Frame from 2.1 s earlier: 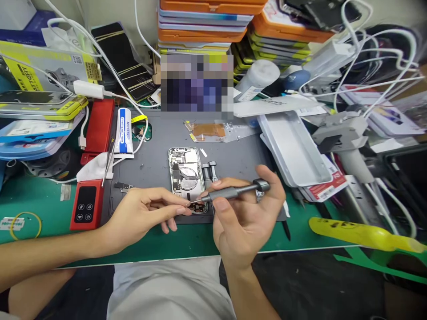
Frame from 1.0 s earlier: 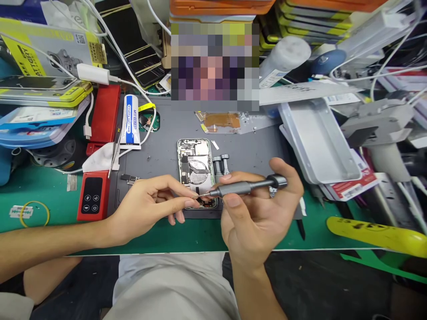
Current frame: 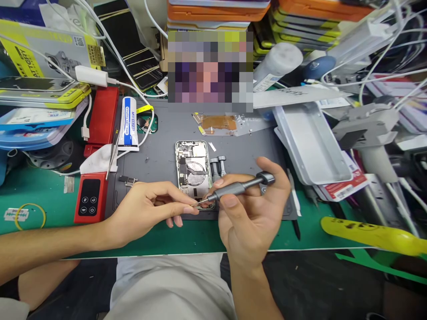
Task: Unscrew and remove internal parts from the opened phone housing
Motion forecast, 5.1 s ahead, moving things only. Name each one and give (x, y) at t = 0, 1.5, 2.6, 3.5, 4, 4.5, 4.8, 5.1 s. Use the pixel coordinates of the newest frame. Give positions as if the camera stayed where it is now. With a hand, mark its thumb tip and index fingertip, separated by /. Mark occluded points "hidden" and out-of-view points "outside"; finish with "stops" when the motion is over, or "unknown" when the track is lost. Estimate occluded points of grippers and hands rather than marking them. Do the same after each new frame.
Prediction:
gray precision screwdriver: (238, 188) (239, 186) (209, 184) (203, 185) stops
left hand: (198, 208)/(196, 209) (198, 218)/(205, 202) (196, 248)/(182, 244) (191, 248)/(184, 248) (121, 160)/(133, 170) (139, 161)/(134, 169) (142, 159)/(140, 164) (144, 180)/(144, 185)
right hand: (221, 192)/(259, 163) (231, 189)/(264, 156) (199, 190)/(222, 172) (210, 192)/(214, 173) (215, 188)/(222, 170) (220, 192)/(224, 173) stops

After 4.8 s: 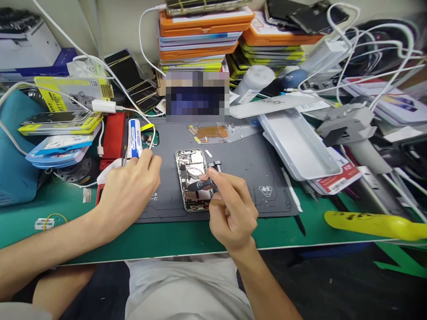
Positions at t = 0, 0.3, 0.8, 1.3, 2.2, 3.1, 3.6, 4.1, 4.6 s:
gray precision screwdriver: (201, 185) (200, 185) (202, 186) (203, 184) (226, 214) (221, 210) (215, 232) (216, 228) (219, 211)
left hand: (150, 168)/(148, 173) (153, 185)/(154, 189) (183, 221)/(185, 228) (190, 235)/(194, 240) (199, 199)/(191, 204) (200, 203)/(200, 206) (205, 211)/(192, 214) (202, 218)/(192, 226) (189, 190)/(185, 202)
right hand: (218, 193)/(213, 173) (219, 192)/(214, 172) (218, 192)/(210, 174) (197, 192)/(213, 171) (204, 208)/(207, 207) (202, 203)/(202, 204) (198, 213)/(197, 213) (199, 215)/(195, 214) (204, 202)/(203, 203)

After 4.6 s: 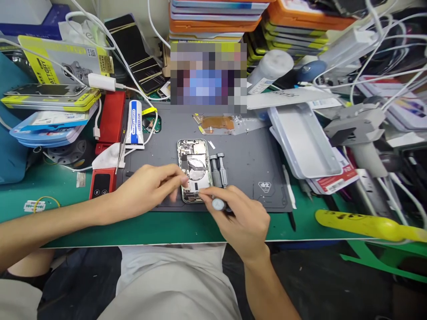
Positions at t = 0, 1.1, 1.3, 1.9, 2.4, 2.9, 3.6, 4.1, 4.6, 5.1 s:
gray precision screwdriver: (216, 203) (199, 196) (199, 196) (271, 184) (196, 157) (172, 156) (216, 130) (226, 149) (219, 155) (218, 157)
left hand: (188, 180)/(183, 192) (180, 197)/(181, 192) (181, 199)/(183, 192) (182, 204)/(184, 191) (180, 204)/(178, 199) (176, 195)/(178, 195) (187, 192)/(180, 186) (187, 192)/(179, 184) (188, 193)/(176, 186) (187, 192)/(174, 190)
right hand: (201, 193)/(201, 193) (205, 194)/(192, 192) (205, 193)/(192, 192) (269, 182)/(285, 150) (194, 158)/(192, 141) (173, 157)/(168, 145) (216, 121)/(220, 100) (224, 142)/(227, 115) (218, 157)/(222, 127) (212, 162)/(221, 128)

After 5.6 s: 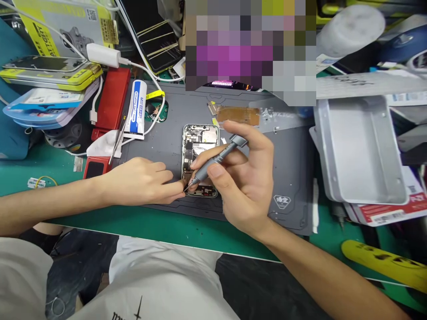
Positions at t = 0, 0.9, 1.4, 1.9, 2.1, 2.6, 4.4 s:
gray precision screwdriver: (215, 163) (214, 161) (214, 160) (214, 160) (215, 158) (213, 158) (248, 174)
left hand: (181, 194)/(168, 188) (181, 191)/(167, 188) (180, 192)/(167, 188) (182, 192)/(167, 188) (182, 197)/(168, 188) (183, 193)/(168, 188) (176, 193)/(184, 182)
right hand: (209, 168)/(224, 129) (207, 167)/(222, 131) (209, 166)/(224, 127) (210, 167)/(222, 128) (213, 163)/(225, 126) (209, 165)/(223, 125) (212, 177)/(239, 139)

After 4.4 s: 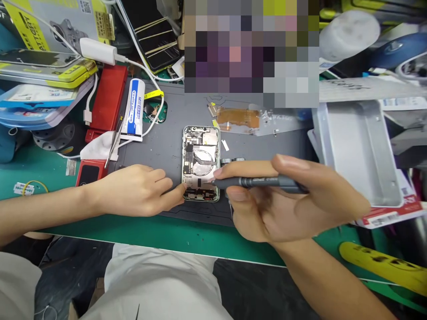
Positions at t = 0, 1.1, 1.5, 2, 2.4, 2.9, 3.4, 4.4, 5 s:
gray precision screwdriver: (262, 182) (201, 187) (203, 185) (210, 184) (204, 182) (203, 186) (199, 166) (265, 144) (227, 153)
left hand: (177, 198)/(185, 186) (177, 203)/(175, 193) (175, 198)/(171, 193) (176, 198)/(175, 190) (175, 198)/(175, 190) (179, 216)/(176, 201) (172, 229)/(157, 217) (185, 187)/(179, 173) (182, 187)/(193, 182)
right hand: (217, 183)/(257, 144) (210, 197)/(204, 172) (220, 192)/(207, 170) (221, 192)/(203, 172) (221, 186)/(197, 176) (211, 187)/(196, 173) (203, 177)/(193, 177) (272, 150)/(319, 86) (215, 161)/(249, 113)

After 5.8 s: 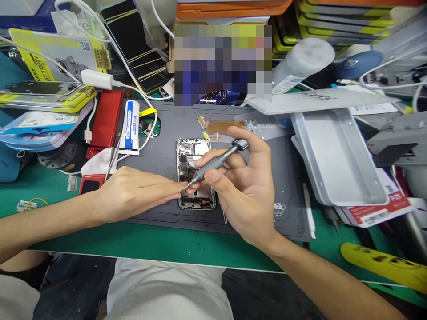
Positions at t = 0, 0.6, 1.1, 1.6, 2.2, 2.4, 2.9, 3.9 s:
left hand: (174, 196)/(188, 192) (175, 199)/(187, 197) (176, 204)/(186, 198) (174, 204)/(186, 202) (175, 204)/(184, 204) (178, 205)/(186, 203) (174, 199)/(185, 194) (176, 202)/(185, 201)

